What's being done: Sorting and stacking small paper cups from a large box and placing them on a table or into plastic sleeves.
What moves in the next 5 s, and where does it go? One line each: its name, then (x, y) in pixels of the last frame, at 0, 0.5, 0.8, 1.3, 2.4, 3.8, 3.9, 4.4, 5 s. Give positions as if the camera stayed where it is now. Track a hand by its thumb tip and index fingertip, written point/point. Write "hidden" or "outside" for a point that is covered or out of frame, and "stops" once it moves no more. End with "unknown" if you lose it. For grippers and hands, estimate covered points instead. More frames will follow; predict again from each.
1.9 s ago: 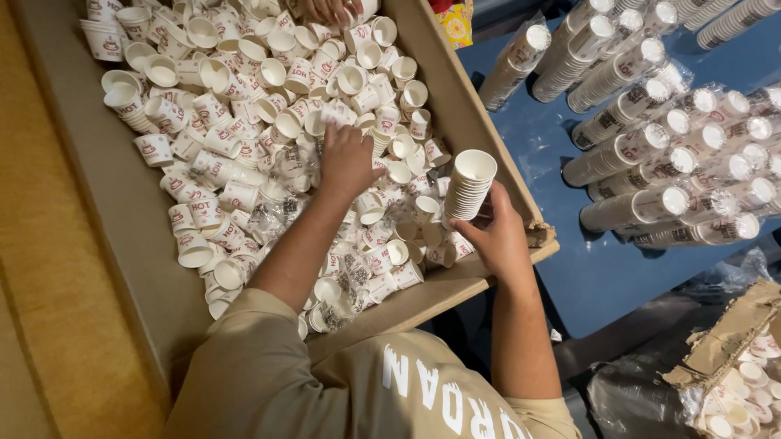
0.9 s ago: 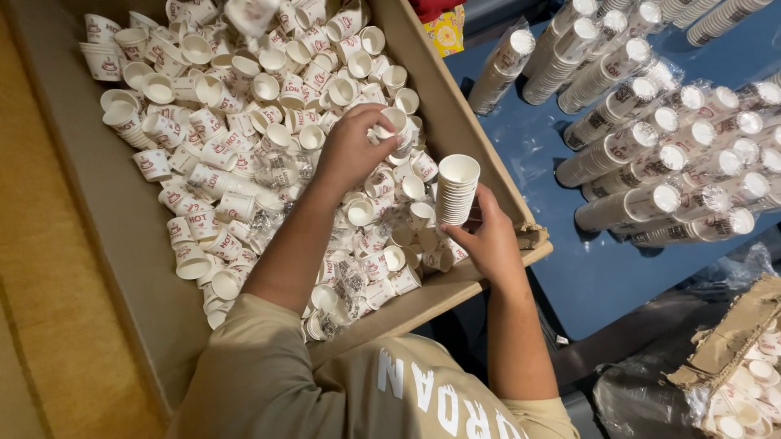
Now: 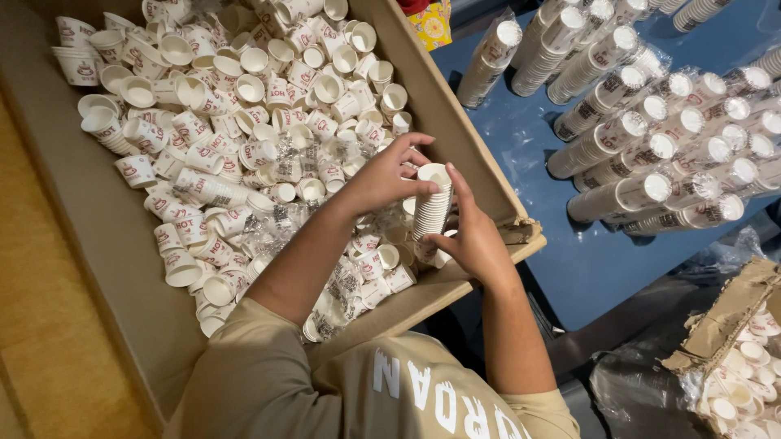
tall stack of white paper cups: (431, 207) (450, 190) (456, 187) (423, 209) (511, 179) (515, 178) stops
clear plastic sleeve: hidden hidden hidden hidden (391, 204) (448, 216) (448, 216) (452, 225) (452, 229)
white paper cup: (434, 178) (466, 166) hidden hidden hidden hidden hidden hidden hidden
left hand: (433, 184)/(430, 144) (373, 177)/(376, 159) (363, 182)/(362, 175) (422, 171)/(419, 129) (372, 191)/(373, 187) (464, 257)/(486, 230) (464, 247)/(486, 227) (451, 225)/(448, 213) (444, 233)/(442, 223)
right hand: (424, 245)/(452, 164) (433, 226)/(494, 158) (438, 221)/(503, 158) (422, 252)/(449, 169) (493, 202)/(578, 174) (509, 195)/(574, 177) (509, 194)/(575, 177) (513, 194)/(579, 181) (516, 191)/(580, 179)

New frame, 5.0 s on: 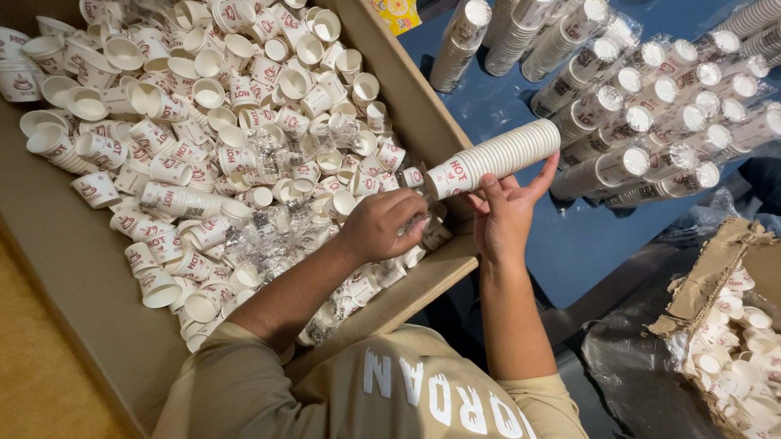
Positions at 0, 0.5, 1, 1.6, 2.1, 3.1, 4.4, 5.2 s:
tall stack of white paper cups: (494, 159) (494, 159) (494, 160) (476, 164) (461, 168) (395, 217) (409, 211) (422, 186)
clear plastic sleeve: (430, 217) (426, 217) (428, 212) (406, 225) (402, 225) (389, 232) (410, 230) (426, 220)
left hand: (422, 222)/(420, 212) (426, 218)/(417, 204) (423, 221)/(420, 209) (416, 202)/(410, 196) (417, 202)/(410, 192) (421, 213)/(421, 159) (424, 224)/(430, 199) (391, 172)/(379, 137)
right hand: (490, 173)/(553, 156) (490, 174)/(553, 156) (489, 175)/(554, 156) (461, 184)/(545, 149) (446, 195)/(525, 146) (428, 208)/(430, 180) (431, 207)/(426, 202) (450, 192)/(448, 187)

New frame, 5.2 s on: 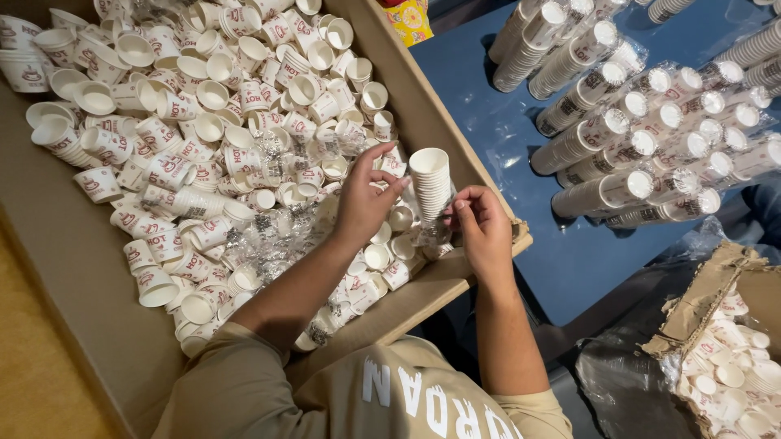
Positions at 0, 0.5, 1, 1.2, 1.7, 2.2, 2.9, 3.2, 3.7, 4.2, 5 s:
tall stack of white paper cups: (431, 195) (431, 189) (428, 214) (433, 206) (418, 227) (416, 241) (413, 257) (415, 255) (436, 268) (444, 227) (540, 214)
clear plastic sleeve: (433, 229) (429, 213) (428, 214) (433, 206) (418, 227) (425, 238) (413, 257) (415, 255) (433, 274) (444, 227) (540, 214)
left hand: (402, 179)/(391, 144) (408, 195)/(412, 183) (418, 194)/(414, 169) (422, 202)/(417, 176) (440, 231)/(438, 214) (453, 257)/(449, 221) (440, 252)/(421, 241) (453, 265)/(442, 223) (460, 265)/(443, 222) (425, 191)/(409, 202) (460, 200)/(453, 177)
right hand: (459, 202)/(457, 197) (449, 213)/(460, 170) (460, 210)/(458, 187) (465, 212)/(473, 193) (442, 225)/(448, 197) (453, 227)/(455, 219) (428, 254)/(430, 232) (430, 256)/(440, 242) (445, 242)/(450, 238) (479, 217)/(475, 205) (480, 222)/(527, 187)

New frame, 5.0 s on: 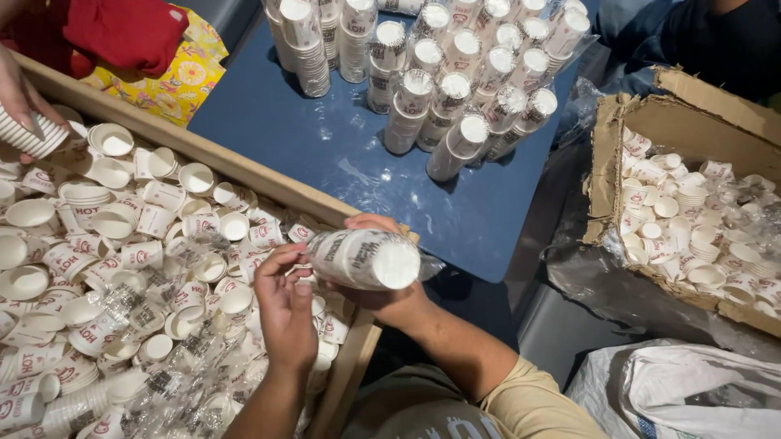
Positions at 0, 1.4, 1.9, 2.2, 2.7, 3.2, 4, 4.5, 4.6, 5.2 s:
tall stack of white paper cups: (362, 259) (338, 132) (364, 120) stops
clear plastic sleeve: (362, 259) (338, 132) (364, 120) stops
short stack of white paper cups: hidden hidden hidden hidden (285, 311) (279, 317) (292, 339) (286, 325) (285, 323) (286, 309)
white paper cup: hidden hidden hidden hidden hidden hidden hidden (96, 310) (103, 305) (266, 290)
left hand: (300, 276)/(284, 252) (331, 159)/(310, 120) (266, 282)/(244, 247) (265, 318)/(238, 275) (283, 328)/(274, 276) (289, 332)/(258, 299) (286, 332)/(263, 302) (144, 298)/(123, 293) (148, 299)/(127, 294) (278, 303)/(277, 306)
right hand: (325, 291)/(346, 228) (388, 270)/(377, 243) (330, 292)/(314, 290) (278, 324)/(265, 302) (274, 342)/(233, 295) (285, 329)/(267, 292) (297, 357)/(269, 327) (291, 341)/(272, 308) (290, 339)/(269, 307) (296, 329)/(275, 285)

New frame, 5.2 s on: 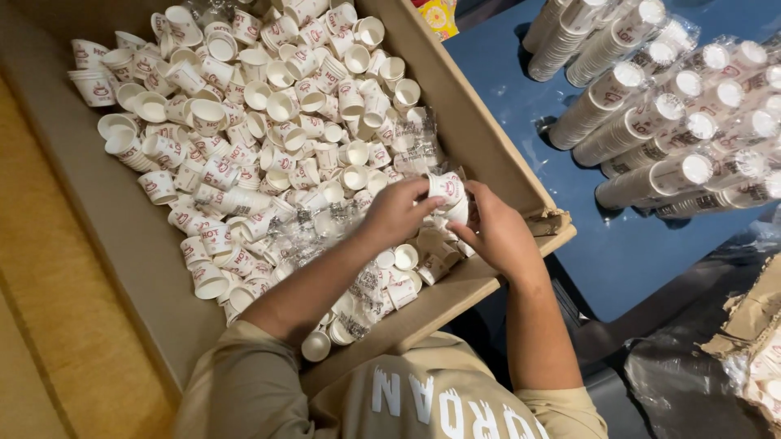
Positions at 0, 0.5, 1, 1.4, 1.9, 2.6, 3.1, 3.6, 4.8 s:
short stack of white paper cups: (456, 210) (453, 210) (456, 211) (463, 204) (472, 199) (471, 188) (465, 212) (454, 201) (456, 214)
white paper cup: hidden hidden (376, 175) (452, 194) (465, 185) hidden hidden hidden hidden
few nested white paper cups: hidden hidden hidden hidden hidden (412, 167) (429, 199) (413, 193) (452, 207)
left hand: (442, 205)/(435, 208) (376, 161)/(373, 151) (386, 188)/(371, 163) (458, 208)/(454, 172) (403, 200)/(402, 173) (394, 168)/(403, 155) (410, 188)/(416, 173) (409, 192)/(426, 180) (411, 221)/(409, 190)
right hand: (451, 231)/(462, 186) (452, 233)/(454, 191) (460, 235)/(459, 187) (470, 236)/(466, 174) (478, 229)/(476, 170) (482, 226)/(477, 174) (480, 252)/(455, 188) (473, 240)/(453, 196) (461, 247)/(453, 190)

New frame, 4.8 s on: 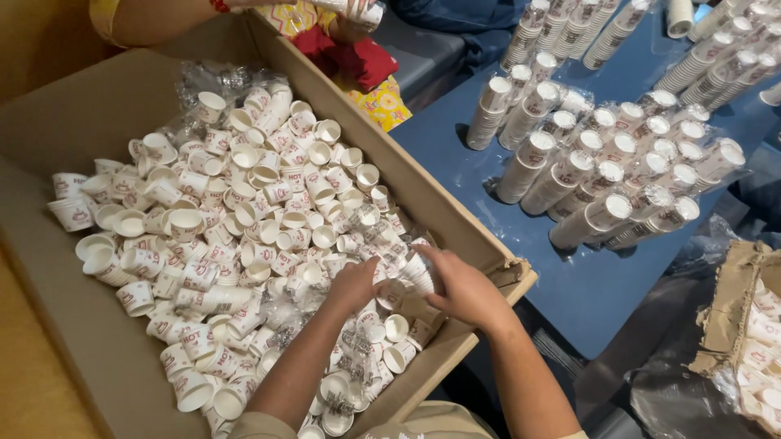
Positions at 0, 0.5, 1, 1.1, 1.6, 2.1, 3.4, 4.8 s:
short stack of white paper cups: (419, 273) (407, 277) (408, 289) (408, 290) (408, 275) (402, 265) (407, 286) (397, 274)
white paper cup: hidden (392, 271) (393, 286) (393, 287) (402, 268) hidden hidden hidden
white paper cup: hidden hidden hidden hidden hidden (357, 240) (387, 278) (374, 257)
left hand: (382, 285)/(376, 256) (389, 267)/(404, 253) (388, 285)/(401, 272) (390, 283)/(398, 272) (345, 235)/(328, 218) (382, 249)/(373, 225) (380, 281)/(389, 259) (378, 257)/(380, 239)
right hand: (429, 303)/(412, 252) (427, 304)/(397, 259) (436, 312)/(390, 264) (434, 310)/(389, 270) (424, 301)/(403, 252) (423, 300)/(409, 242) (440, 297)/(400, 258) (412, 299)/(404, 241)

